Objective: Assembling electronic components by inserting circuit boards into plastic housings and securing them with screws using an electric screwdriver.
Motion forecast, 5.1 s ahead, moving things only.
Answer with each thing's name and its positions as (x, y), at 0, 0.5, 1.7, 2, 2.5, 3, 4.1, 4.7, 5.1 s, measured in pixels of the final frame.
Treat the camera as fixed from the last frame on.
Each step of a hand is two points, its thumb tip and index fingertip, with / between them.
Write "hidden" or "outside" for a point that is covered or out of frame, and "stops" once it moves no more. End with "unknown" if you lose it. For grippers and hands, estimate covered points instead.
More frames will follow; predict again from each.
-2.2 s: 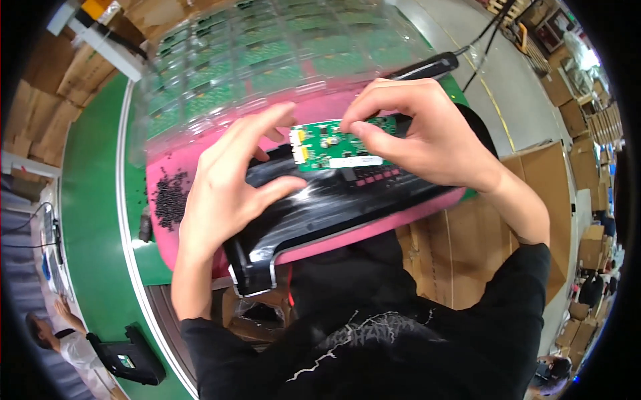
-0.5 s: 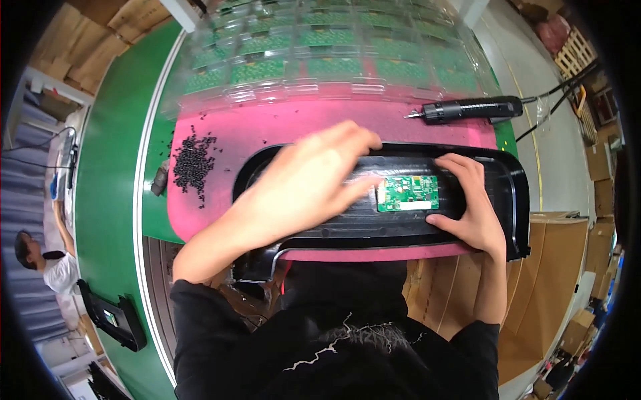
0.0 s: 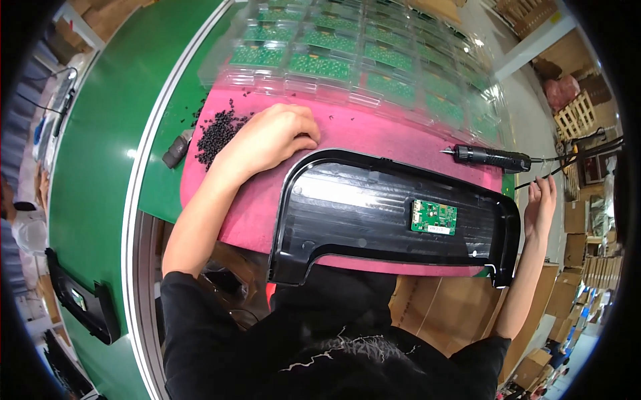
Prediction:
black electric screwdriver: (489, 157) (498, 148) (551, 244) (549, 256) (540, 251) (539, 217) (533, 227) (533, 252) (538, 250)
left hand: (310, 144)/(313, 135) (246, 130)/(245, 120) (445, 196)/(447, 189) (439, 210)/(450, 202) (428, 203)/(447, 200) (406, 215)/(422, 200) (400, 204)/(428, 202) (436, 216)/(472, 195) (443, 218)/(455, 200)
right hand: (541, 178)/(545, 171) (532, 133)/(539, 122) (592, 259)/(580, 222) (589, 303)/(587, 251) (580, 310)/(582, 244) (557, 214)/(531, 187) (570, 263)/(552, 216) (569, 317)/(578, 262) (571, 316)/(575, 252)

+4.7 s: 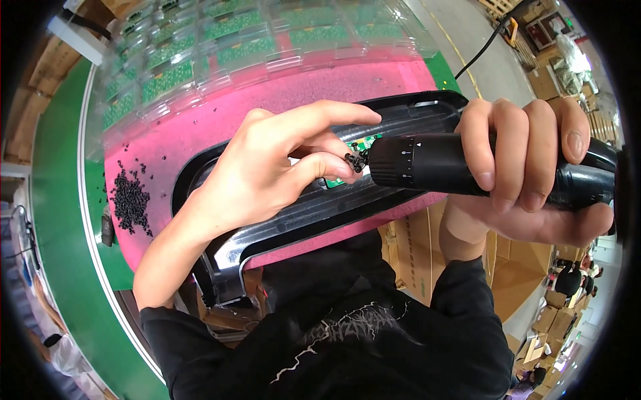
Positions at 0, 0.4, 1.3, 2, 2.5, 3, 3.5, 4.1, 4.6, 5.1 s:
black electric screwdriver: (486, 165) (489, 158) (438, 76) (404, 55) (473, 158) (471, 143) (454, 149) (468, 157) (476, 164) (486, 155)
left hand: (334, 165)/(366, 116) (341, 164)/(345, 134) (300, 117)/(288, 114) (306, 139)/(303, 127) (328, 162)/(324, 143) (324, 162)/(317, 148) (315, 150)/(314, 136) (331, 182)/(333, 156) (324, 171)/(325, 159) (326, 178)/(343, 142)
right hand: (590, 250)/(581, 156) (594, 256)/(572, 142) (401, 86)/(351, 76) (356, 82)/(320, 76) (582, 280)/(541, 151) (529, 208)/(412, 116) (423, 206)/(366, 131) (577, 217)/(502, 125) (597, 227)/(549, 136) (580, 219)/(514, 126)

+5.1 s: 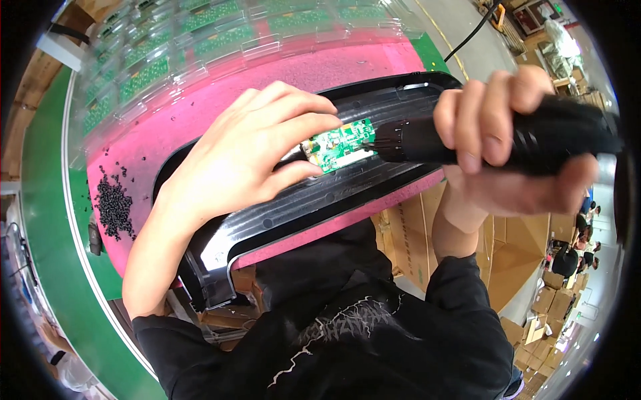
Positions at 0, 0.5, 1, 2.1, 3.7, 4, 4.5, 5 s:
black plastic housing: (316, 185) (316, 185) (316, 185) (417, 162) hidden hidden hidden hidden
black electric screwdriver: (486, 136) (484, 93) (478, 89) (395, 26) stops
empty open cardboard box: (496, 245) (496, 245) (496, 245) (496, 245) (528, 218) (529, 207) (517, 221) (528, 218)
left hand: (313, 168)/(329, 128) (294, 161)/(308, 128) (292, 161)/(308, 131) (272, 131)/(288, 110) (63, 279)/(51, 279) (177, 94)/(178, 73) (436, 143)/(444, 133) (462, 147)/(477, 117)
right hand: (591, 206)/(521, 102) (526, 90)/(445, 68) (509, 105)/(422, 78) (479, 216)/(507, 214) (473, 225)/(479, 225) (460, 222)/(463, 222) (443, 216)/(438, 223) (443, 268)/(443, 268)

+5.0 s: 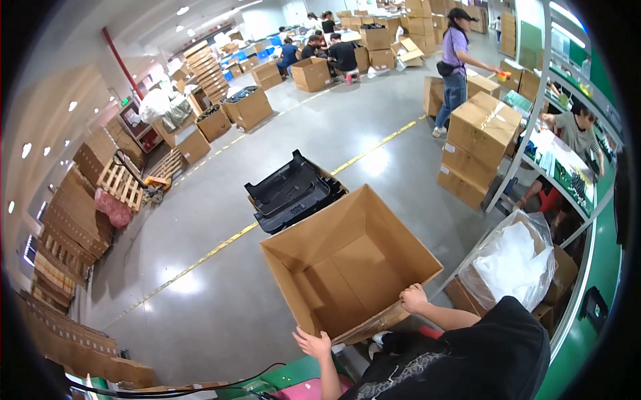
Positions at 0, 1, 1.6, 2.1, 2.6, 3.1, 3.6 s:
empty open cardboard box: (349, 262) (341, 265) (347, 261) (351, 262) (336, 266) (373, 225) (454, 178)
left hand: (319, 332)/(295, 327) (307, 339)/(289, 332) (331, 322)/(325, 324) (331, 319)/(318, 313) (287, 333)/(282, 336) (329, 296)/(328, 292) (417, 239)/(415, 243)
right hand: (401, 303)/(401, 300) (423, 265)/(434, 246) (421, 281)/(418, 281) (426, 279)/(425, 280) (427, 268)/(421, 262) (472, 215)/(463, 207) (507, 208)/(501, 206)

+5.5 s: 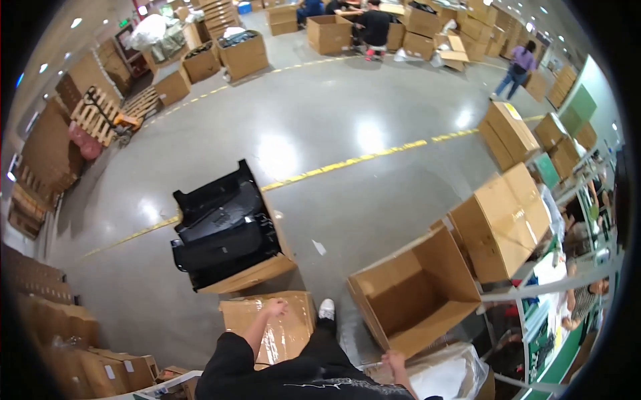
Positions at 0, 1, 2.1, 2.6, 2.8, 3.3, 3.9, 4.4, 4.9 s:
cardboard box of black housings: (228, 230) (228, 230) (228, 230) (232, 232) (229, 232) (234, 237) (237, 235) (243, 218) (228, 232)
left hand: (285, 303)/(287, 305) (258, 325)/(260, 326) (282, 291)/(287, 290) (266, 281)/(270, 287) (268, 284)/(269, 287) (270, 284)/(274, 287) (277, 292)/(277, 295) (280, 271)/(282, 275) (267, 289)/(269, 291)
right hand: (387, 354)/(384, 353) (374, 277)/(374, 281) (239, 157)/(238, 160) (226, 180)/(228, 182) (224, 178)/(225, 179) (228, 176)/(229, 176) (231, 176)/(233, 175) (238, 142)/(239, 139) (222, 134)/(225, 132)

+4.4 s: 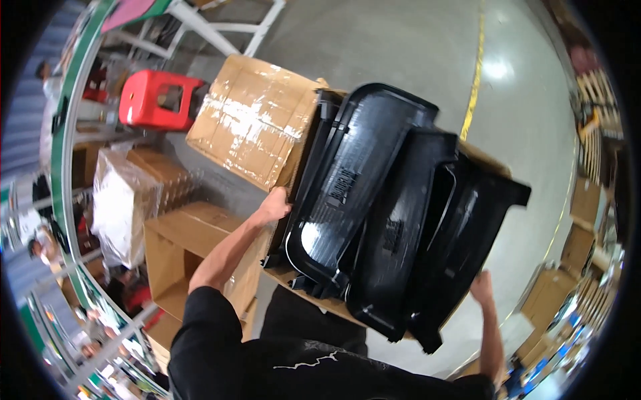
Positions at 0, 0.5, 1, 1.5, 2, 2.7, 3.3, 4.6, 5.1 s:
cardboard box of black housings: (386, 215) (362, 207) (243, 105) (249, 86) (177, 104) (235, 93) (196, 90) (164, 81) (164, 81)
left hand: (288, 205)/(284, 201) (254, 192)/(252, 190) (151, 139)/(152, 137) (165, 122)/(168, 117) (162, 177)/(165, 168) (185, 180)/(190, 183) (150, 171)/(153, 183) (101, 150)/(103, 150) (138, 149)/(138, 151)
right hand: (474, 278)/(476, 280) (488, 308)/(486, 311) (419, 149)/(418, 147) (379, 93)/(392, 104) (250, 153)/(250, 130) (240, 193)/(247, 185) (168, 189)/(174, 187) (205, 108)/(216, 88) (189, 85)/(202, 75)

